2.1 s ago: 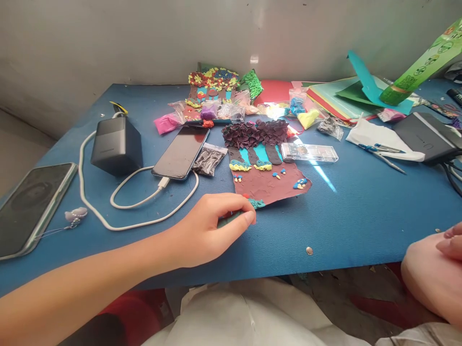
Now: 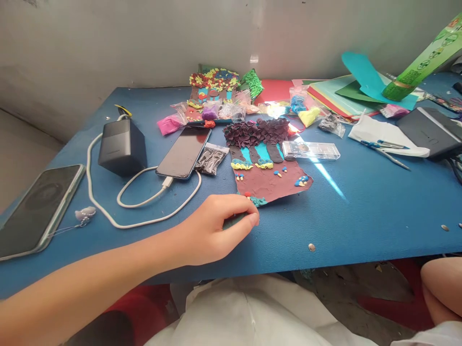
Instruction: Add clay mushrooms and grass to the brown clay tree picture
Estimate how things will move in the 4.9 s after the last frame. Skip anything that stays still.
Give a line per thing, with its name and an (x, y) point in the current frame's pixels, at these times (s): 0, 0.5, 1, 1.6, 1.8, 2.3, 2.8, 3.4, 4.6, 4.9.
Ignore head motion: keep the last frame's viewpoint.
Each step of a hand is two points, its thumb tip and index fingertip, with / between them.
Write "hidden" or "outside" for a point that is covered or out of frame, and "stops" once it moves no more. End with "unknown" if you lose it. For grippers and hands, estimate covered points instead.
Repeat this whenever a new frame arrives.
large teal clay lump: (234, 221) (234, 222) (237, 202) (243, 211) (224, 207) hidden hidden hidden hidden hidden
left hand: (254, 216)/(253, 231) (252, 218)/(252, 234) (253, 199)/(253, 206) (261, 208)/(264, 215) (251, 202)/(238, 215) (255, 227)/(238, 233) (253, 223)/(235, 231) (253, 223)/(234, 231) (251, 219)/(238, 226) (252, 220)/(241, 223)

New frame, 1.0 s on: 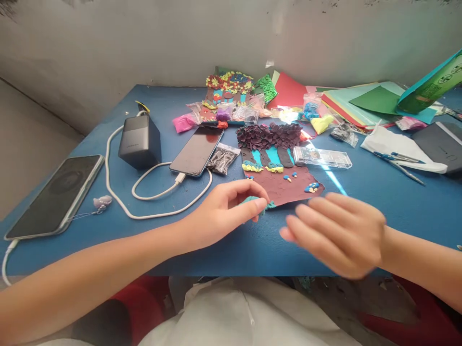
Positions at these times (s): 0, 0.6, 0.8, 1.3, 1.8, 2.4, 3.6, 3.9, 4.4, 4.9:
large teal clay lump: (251, 203) (256, 212) (237, 206) hidden hidden hidden hidden hidden hidden hidden
small teal clay piece: hidden hidden hidden hidden hidden hidden (289, 200) (290, 201) (271, 180) (270, 203)
left hand: (268, 201)/(266, 208) (274, 211)/(276, 217) (264, 204)/(249, 216) (265, 229)/(248, 234) (264, 225)/(245, 231) (264, 225)/(244, 231) (262, 221)/(247, 226) (262, 221)/(251, 224) (262, 221)/(257, 219) (262, 221)/(257, 218)

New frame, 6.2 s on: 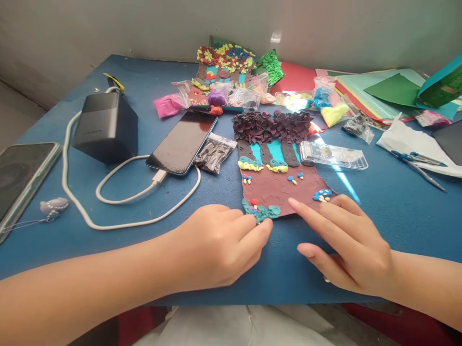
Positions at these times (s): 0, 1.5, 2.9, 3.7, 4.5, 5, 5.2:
small teal clay piece: hidden hidden (355, 203) (351, 177) (308, 217) stops
left hand: (263, 241)/(272, 228) (295, 262)/(295, 250) (325, 259)/(306, 246) (328, 264)/(308, 233) (318, 253)/(310, 229) (312, 224)/(324, 224) (316, 231)/(327, 227)
right hand: (299, 246)/(288, 209) (355, 173)/(357, 181) (340, 199)/(376, 217) (352, 209)/(345, 184) (332, 255)/(312, 221) (327, 249)/(321, 234) (332, 235)/(318, 235)

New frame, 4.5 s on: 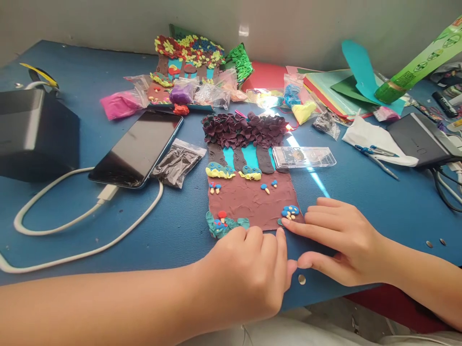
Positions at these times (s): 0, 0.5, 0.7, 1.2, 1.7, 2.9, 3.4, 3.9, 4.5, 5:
small teal clay piece: hidden hidden hidden (441, 199) (350, 216) hidden hidden hidden (325, 214) (331, 218)
left hand: (290, 260)/(283, 234) (275, 240)/(289, 236) (279, 248)/(292, 240) (295, 274)/(290, 278) (289, 266)/(296, 242) (283, 266)/(288, 246) (284, 269)/(287, 245) (284, 266)/(288, 245) (295, 269)/(291, 244) (293, 266)/(291, 243)
right hand: (302, 263)/(285, 227) (293, 264)/(286, 249) (297, 249)/(283, 250) (412, 203)/(382, 225) (353, 211)/(333, 222) unknown

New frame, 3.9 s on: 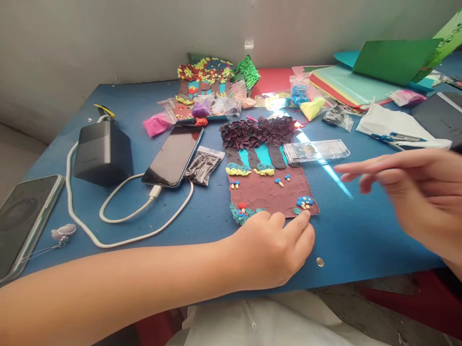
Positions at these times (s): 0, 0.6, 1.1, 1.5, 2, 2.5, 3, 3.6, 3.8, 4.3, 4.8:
small teal clay piece: hidden (335, 197) (340, 199) (321, 205) (316, 209) stops
left hand: (300, 246)/(305, 230) (311, 247)/(307, 229) (308, 245)/(307, 228) (305, 246)/(306, 227) (307, 245)/(308, 227) (309, 244)/(308, 227) stops

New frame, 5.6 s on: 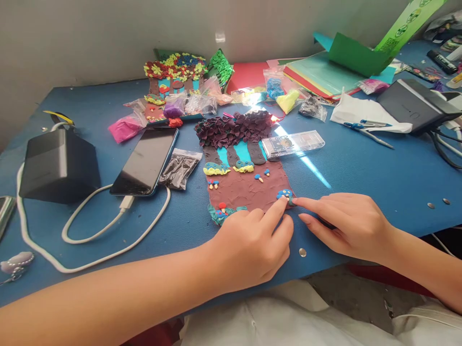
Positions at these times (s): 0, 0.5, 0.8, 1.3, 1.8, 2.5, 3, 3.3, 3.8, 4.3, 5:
large teal clay lump: hidden hidden hidden hidden (280, 261) (283, 251) (286, 244) (287, 239) (239, 209) (241, 192) (256, 159)
left hand: (287, 237)/(284, 223) (287, 237)/(284, 222) (287, 236)/(284, 222) (287, 235)/(284, 220) (297, 263)/(293, 264) (298, 267)/(269, 264) (292, 272)/(280, 267) (285, 249)/(312, 229) (251, 175)/(243, 204) (263, 197)/(252, 173) (235, 167)/(243, 174)
right hand: (305, 213)/(293, 205) (305, 212)/(297, 204) (304, 215)/(293, 198) (304, 216)/(293, 200) (298, 275)/(296, 269) (344, 244)/(332, 253) (295, 133)/(293, 140) (287, 130)/(286, 139) (293, 217)/(293, 216) (252, 233)/(248, 177) (288, 146)/(277, 143)

